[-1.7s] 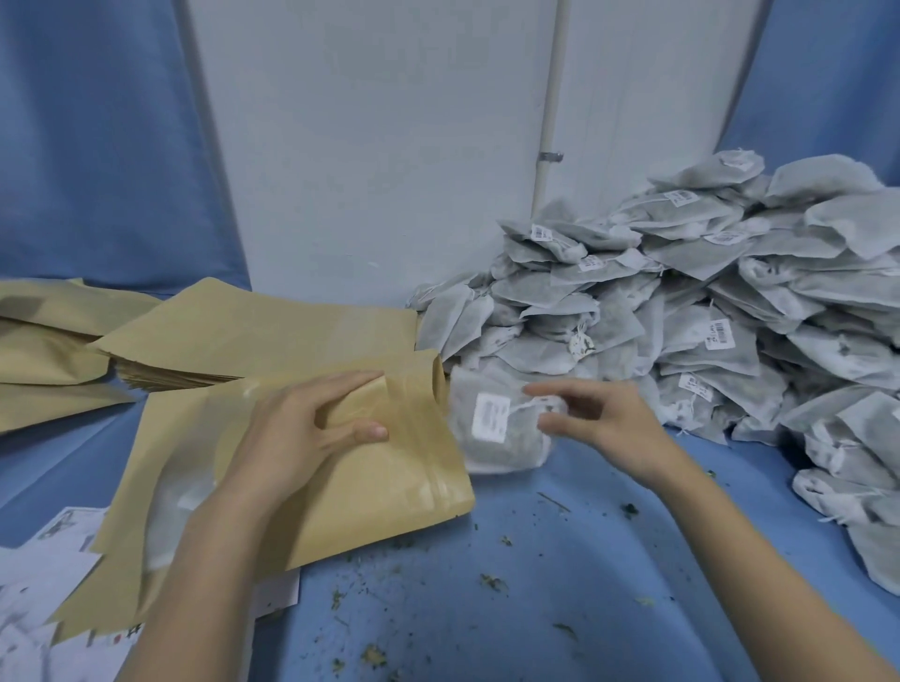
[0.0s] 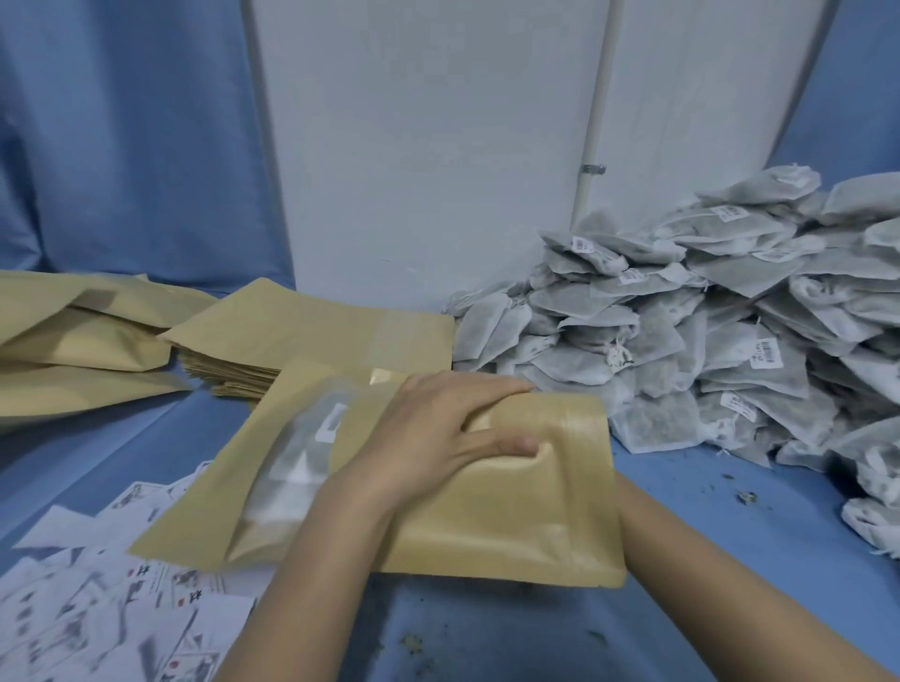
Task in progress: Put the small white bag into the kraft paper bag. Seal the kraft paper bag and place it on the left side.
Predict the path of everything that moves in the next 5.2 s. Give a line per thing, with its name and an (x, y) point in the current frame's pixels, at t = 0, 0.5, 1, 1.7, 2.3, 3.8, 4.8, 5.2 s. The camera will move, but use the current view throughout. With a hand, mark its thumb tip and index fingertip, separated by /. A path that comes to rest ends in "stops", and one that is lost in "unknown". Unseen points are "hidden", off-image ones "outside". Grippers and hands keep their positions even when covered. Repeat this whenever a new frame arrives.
kraft paper bag with window: (401, 478) (11, 606) outside outside outside (64, 388) (837, 597) outside
white printed paper label: hidden hidden hidden (231, 609) (255, 580) hidden hidden hidden
left hand: (551, 444)/(539, 388) (326, 452)/(358, 381) (148, 489)/(147, 428) (148, 417)/(146, 394) (133, 416)/(131, 388) (116, 355)/(79, 258) (540, 192)/(526, 236) (535, 197)/(555, 237)

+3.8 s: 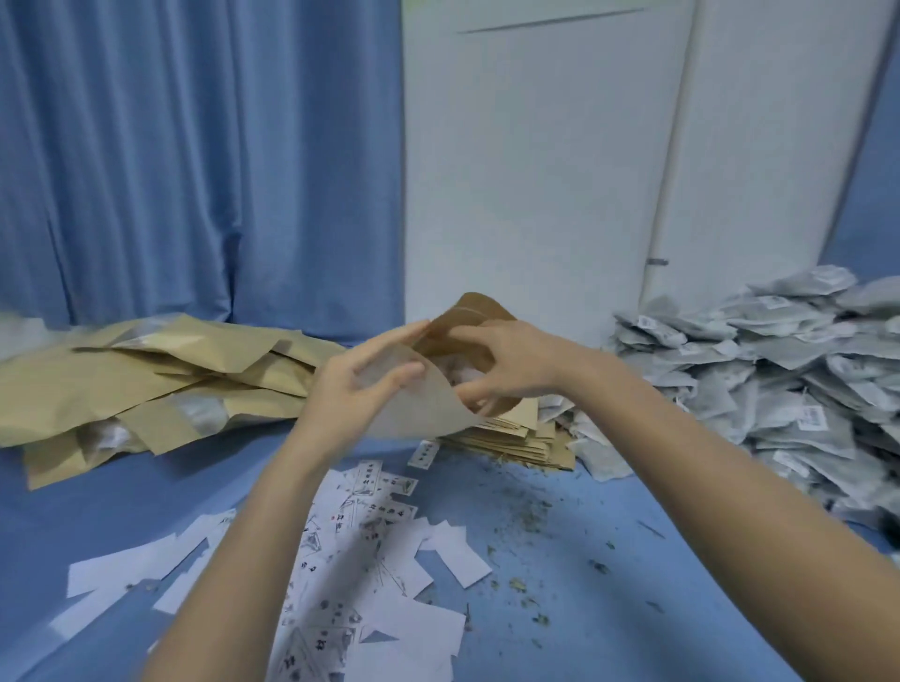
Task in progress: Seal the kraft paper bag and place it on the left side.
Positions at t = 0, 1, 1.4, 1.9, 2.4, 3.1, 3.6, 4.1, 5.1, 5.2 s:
kraft paper bag with window: (443, 368) (625, 462) (638, 465) (629, 474) (623, 464) (616, 487) (607, 474) (572, 425) (270, 364) (270, 364)
left hand: (424, 364)/(430, 324) (615, 302)/(608, 321) (613, 304)/(623, 322) (639, 308)/(633, 328) (609, 303)/(604, 324) (583, 320)/(581, 340) (571, 318)/(568, 329) (571, 398)/(542, 377) (300, 370)/(331, 375) (322, 371)/(347, 376)
right hand: (442, 394)/(431, 342) (631, 307)/(629, 297) (632, 315)/(665, 323) (629, 324)/(669, 325) (670, 325)/(698, 321) (681, 340)/(725, 320) (679, 301)/(769, 326) (709, 370)/(707, 355) (326, 337)/(325, 342) (355, 358)/(349, 362)

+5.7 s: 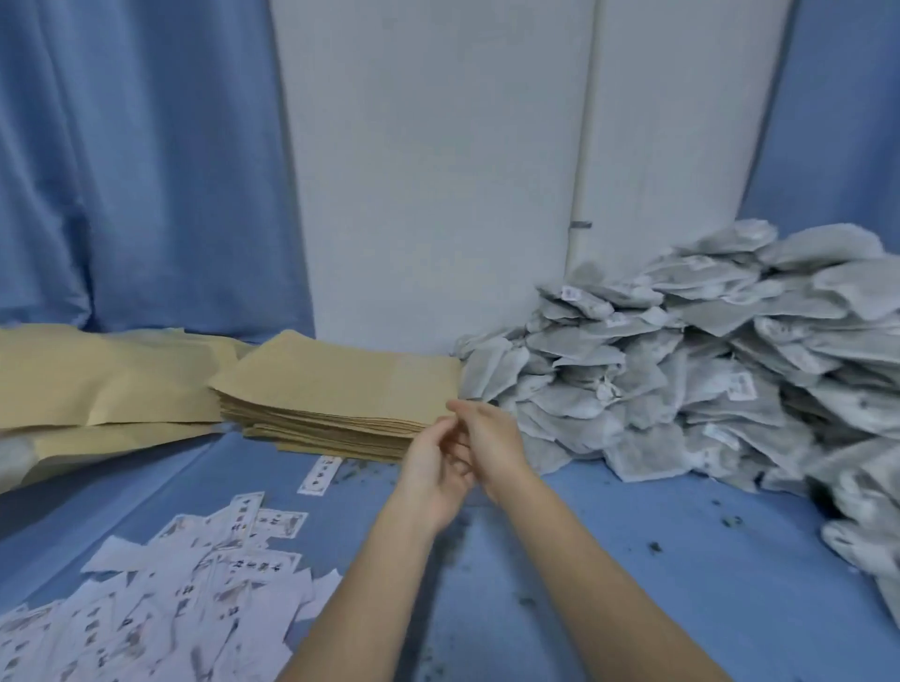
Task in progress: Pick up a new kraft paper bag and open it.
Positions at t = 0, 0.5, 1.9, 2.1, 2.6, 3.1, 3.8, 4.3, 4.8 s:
kraft paper bag: (345, 380) (345, 380) (407, 442) (387, 363) (486, 401) (443, 458) (442, 464) (445, 456) (458, 459)
left hand: (460, 420)/(463, 421) (439, 417)/(436, 391) (400, 480)/(376, 444) (379, 449)/(375, 406) (388, 507)/(453, 417) (521, 447)/(510, 410) (514, 429)/(499, 438) (504, 425)/(500, 440) (509, 430)/(513, 441)
right hand: (447, 410)/(446, 413) (483, 422)/(466, 410) (532, 516)/(525, 502) (549, 485)/(562, 459) (595, 417)/(579, 440) (524, 463)/(502, 444) (516, 462)/(497, 463) (527, 450)/(487, 454) (518, 449)/(500, 461)

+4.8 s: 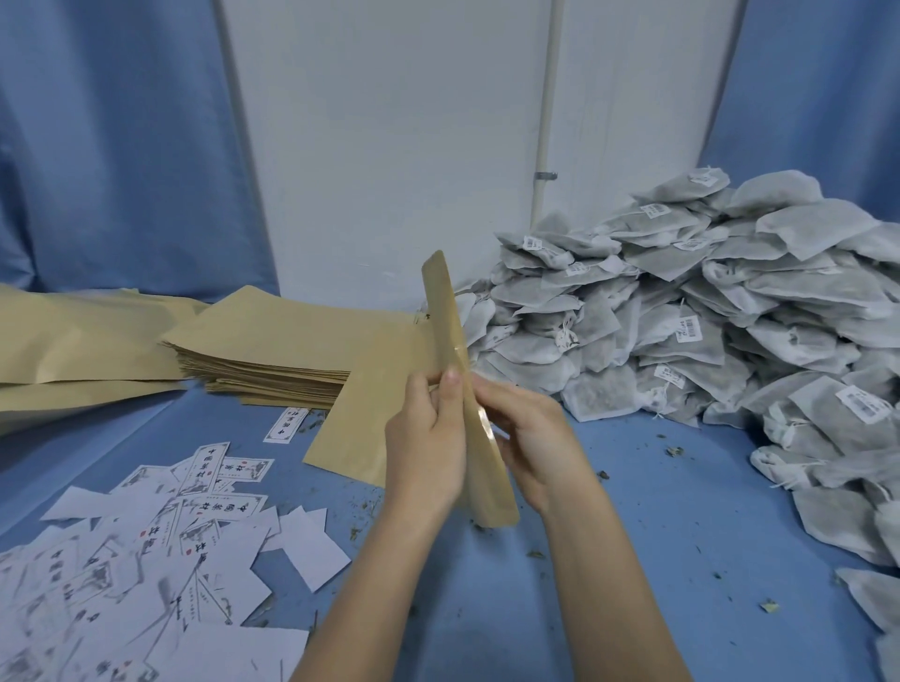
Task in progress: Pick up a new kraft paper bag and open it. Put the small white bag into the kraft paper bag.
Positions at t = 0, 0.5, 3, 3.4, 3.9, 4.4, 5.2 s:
kraft paper bag: (408, 394) (393, 394) (527, 457) (584, 443) (576, 443) (587, 439) (617, 438)
small white sachet: hidden hidden hidden (800, 401) (794, 400) (752, 370) hidden
left hand: (454, 361)/(461, 374) (442, 374)/(460, 395) (599, 481)/(642, 395) (677, 453)/(685, 360) (678, 453)/(674, 376) (681, 443)/(683, 363) (699, 463)/(724, 378)
right hand: (463, 380)/(446, 392) (446, 380)/(435, 383) (620, 409)/(640, 430) (790, 423)/(798, 401) (826, 379)/(820, 378) (748, 398)/(764, 392) (751, 416)/(724, 402)

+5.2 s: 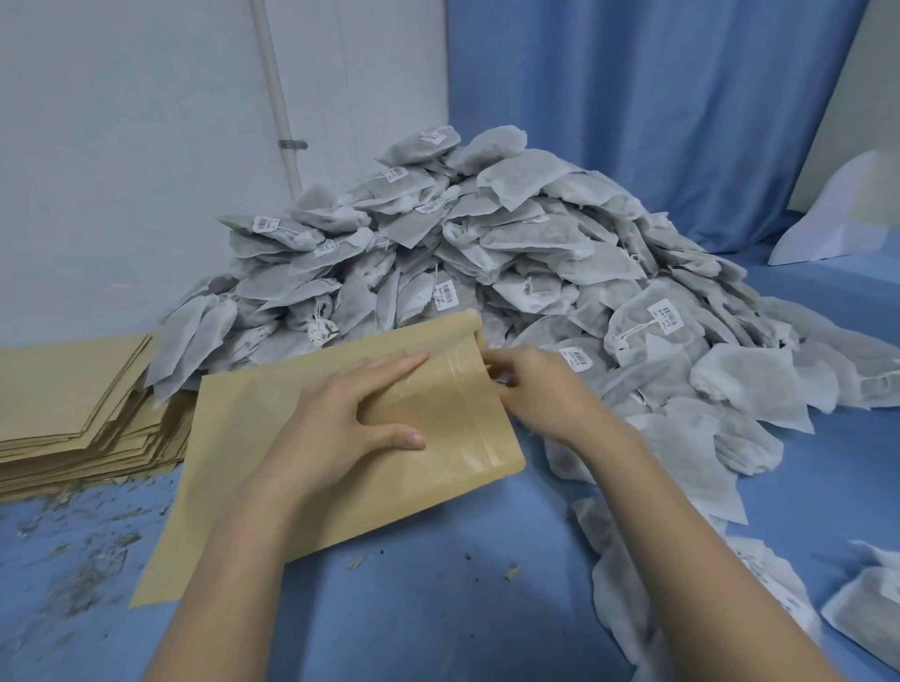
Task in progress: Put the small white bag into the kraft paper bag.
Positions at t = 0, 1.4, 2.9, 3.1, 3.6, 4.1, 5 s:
kraft paper bag: (330, 447) (397, 456) (361, 463) (357, 470) (329, 474) (338, 465) (317, 476)
small white sachet: hidden (622, 399) (622, 399) (622, 399) (615, 408) (536, 387) hidden
left hand: (427, 447)/(433, 348) (472, 474)/(495, 376) (450, 462)/(464, 365) (451, 466)/(464, 372) (439, 452)/(441, 359) (436, 450)/(444, 357) (428, 452)/(431, 363)
right hand: (482, 378)/(463, 368) (496, 424)/(478, 436) (469, 419)/(452, 414) (488, 430)/(474, 435) (613, 393)/(606, 394) (562, 378)/(527, 366) (573, 441)/(557, 416)

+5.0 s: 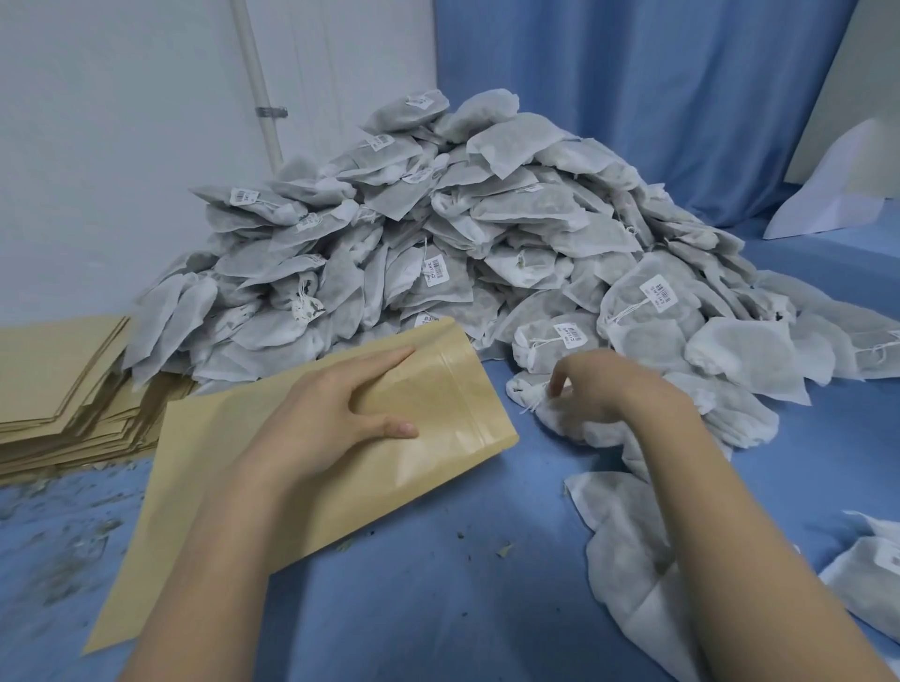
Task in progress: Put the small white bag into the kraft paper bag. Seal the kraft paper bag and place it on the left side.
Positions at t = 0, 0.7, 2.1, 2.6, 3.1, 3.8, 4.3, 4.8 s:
kraft paper bag: (302, 457) (301, 457) (297, 450) outside outside hidden outside outside
left hand: (418, 431)/(420, 339) (421, 432)/(423, 341) (458, 369)/(482, 312) outside outside outside outside unknown
right hand: (567, 417)/(551, 392) (573, 316)/(563, 329) unknown

